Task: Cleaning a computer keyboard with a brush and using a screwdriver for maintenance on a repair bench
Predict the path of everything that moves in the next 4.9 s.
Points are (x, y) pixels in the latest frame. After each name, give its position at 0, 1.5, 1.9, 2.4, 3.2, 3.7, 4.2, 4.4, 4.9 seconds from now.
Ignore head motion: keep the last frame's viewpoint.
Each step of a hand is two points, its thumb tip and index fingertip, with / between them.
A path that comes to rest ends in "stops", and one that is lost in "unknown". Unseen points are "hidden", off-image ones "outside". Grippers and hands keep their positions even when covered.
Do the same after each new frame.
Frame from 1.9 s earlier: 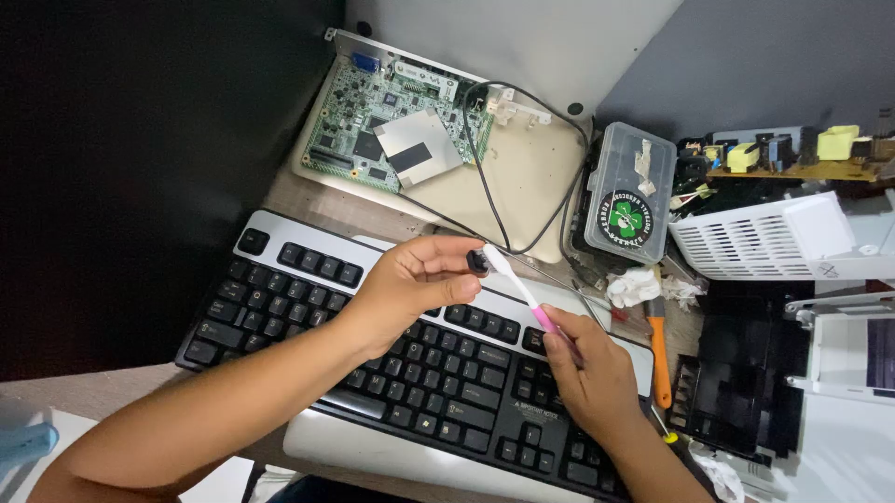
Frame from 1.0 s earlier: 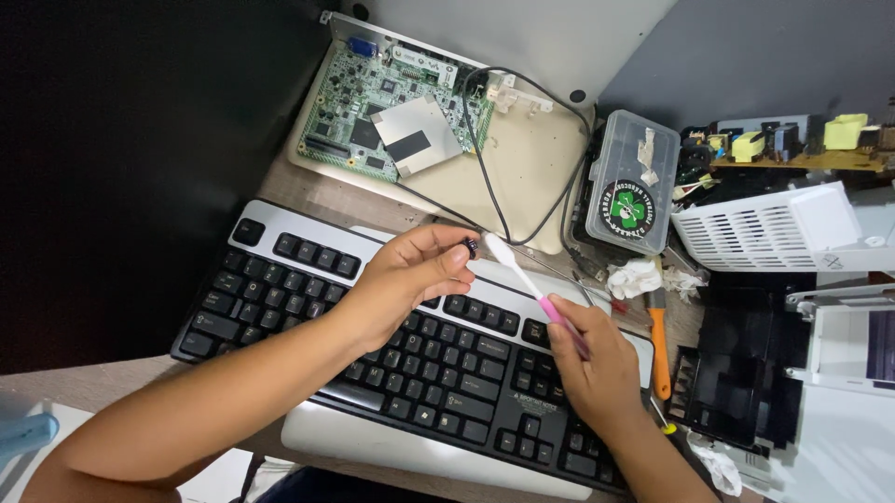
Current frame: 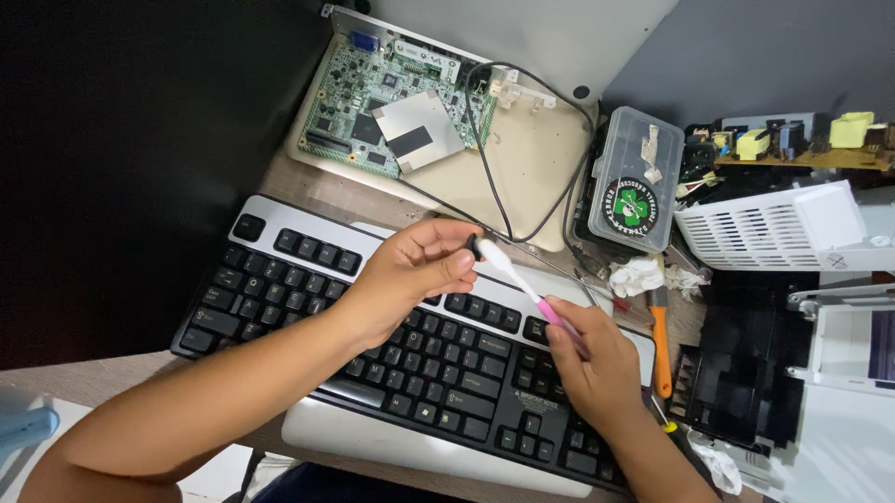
left hand: (468, 262)/(478, 236) (465, 258)/(473, 238) (461, 249)/(471, 235) (464, 254)/(475, 226) (466, 252)/(488, 248) (467, 254)/(480, 267) (462, 248)/(481, 267) (462, 247)/(473, 270) (465, 252)/(482, 261)

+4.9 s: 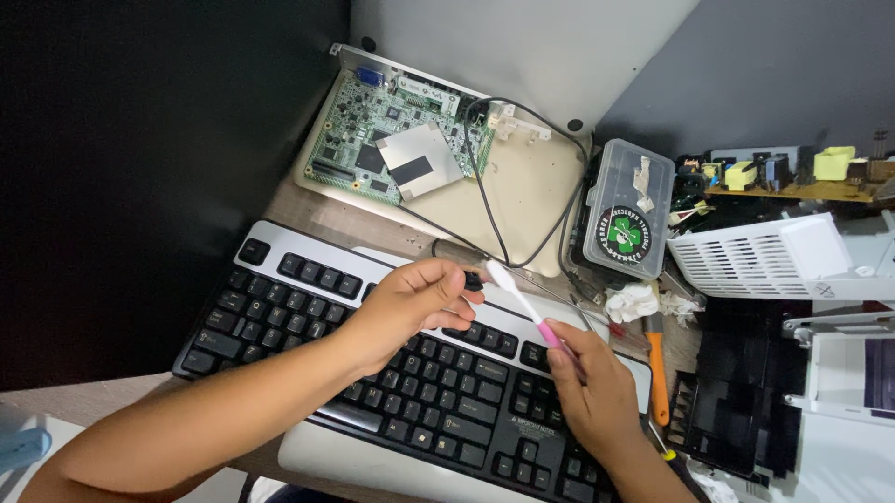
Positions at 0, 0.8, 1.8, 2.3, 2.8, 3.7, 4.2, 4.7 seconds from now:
black keycap: (473, 281) (471, 277) (465, 272) (467, 271) (458, 262) (463, 264) stops
left hand: (461, 277)/(478, 285) (462, 279)/(478, 273) (466, 294)/(465, 263) (468, 291)/(475, 260) (460, 277)/(467, 252) (461, 280)/(470, 254) stops

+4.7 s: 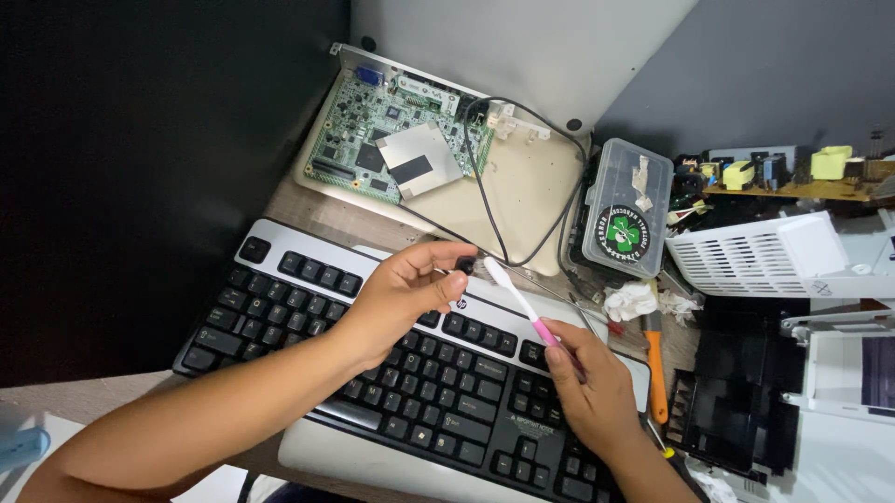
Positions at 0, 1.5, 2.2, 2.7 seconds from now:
pink and white toothbrush: (537, 321) (551, 322) (611, 407) (609, 408)
black keycap: (464, 265) (472, 295) (487, 292) hidden
left hand: (463, 282)/(474, 253) (482, 316)/(477, 282) (487, 307)/(494, 284) (515, 497)/(524, 471)
right hand: (553, 352)/(545, 325) (563, 351)/(561, 320) (641, 449)/(616, 409) (635, 441)/(609, 403)

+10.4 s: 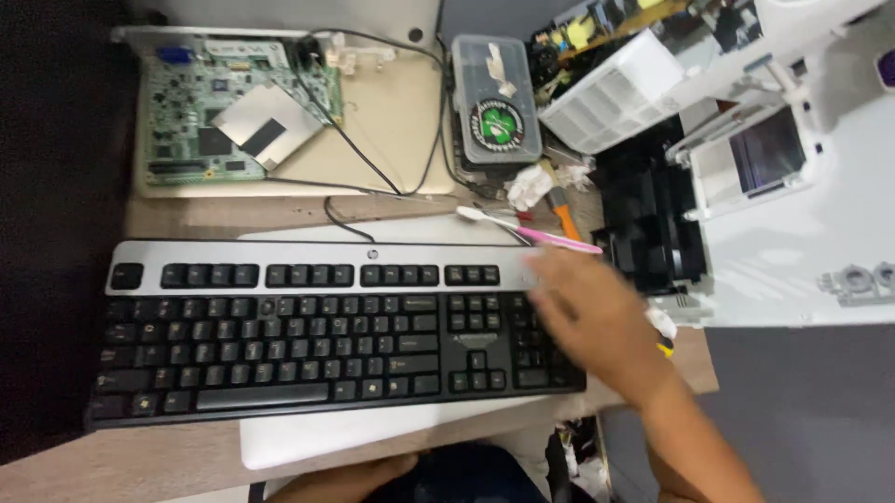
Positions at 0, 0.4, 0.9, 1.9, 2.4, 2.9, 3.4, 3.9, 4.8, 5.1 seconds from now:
long red-handled screwdriver: (473, 208) (473, 208) (464, 194) (595, 241) (581, 308) (568, 312) (563, 316) (557, 321) (549, 283) (582, 275)
right hand: (538, 295)/(527, 262) (563, 234)/(540, 210) (510, 203)/(507, 203) (594, 252)/(585, 229) (656, 343)/(618, 319) (640, 356)/(600, 319) (614, 351)/(589, 323) (590, 344)/(576, 327) (558, 294)/(553, 283) (475, 270)/(496, 269)

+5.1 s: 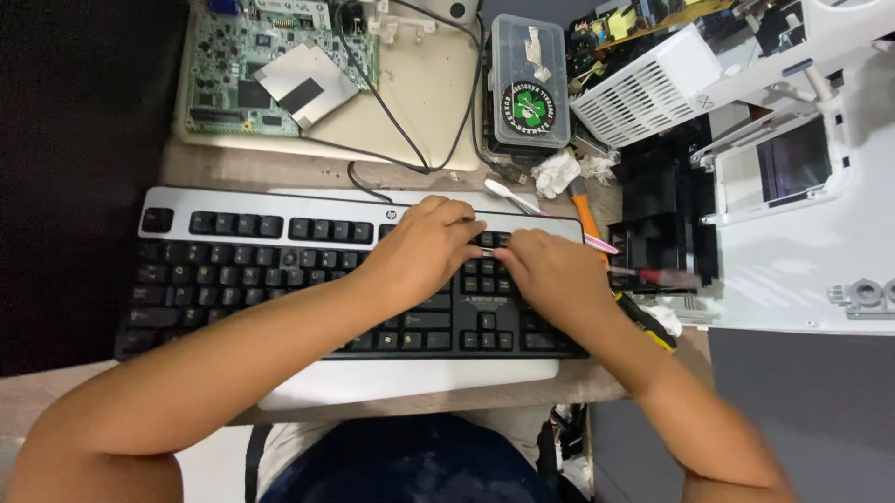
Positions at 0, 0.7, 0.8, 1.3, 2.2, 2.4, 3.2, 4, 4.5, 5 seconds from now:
pink and white toothbrush: (540, 214) (540, 214) (540, 214) (532, 210) (520, 206) (538, 194) (631, 239) (535, 210) (525, 233) (543, 203)
black keycap: (484, 239) (477, 231) (474, 219) (407, 221) (408, 216) (401, 221) (411, 214) stops
long red-handled screwdriver: (610, 270) (616, 262) (602, 243) (490, 174) stops
left hand: (481, 250)/(479, 231) (483, 241)/(484, 222) (480, 232)/(483, 211) (421, 228)/(428, 214) (399, 221)/(418, 202) (404, 228)/(420, 204) (408, 231)/(429, 217) (404, 227)/(425, 213) stops
right hand: (499, 256)/(520, 258) (518, 240)/(518, 233) (541, 238)/(527, 226) (502, 179)/(484, 167) (534, 212)/(533, 209) (542, 196)/(541, 193) (622, 246)/(618, 231) (539, 218)/(525, 204) (529, 245)/(518, 241) (554, 217)/(540, 210)

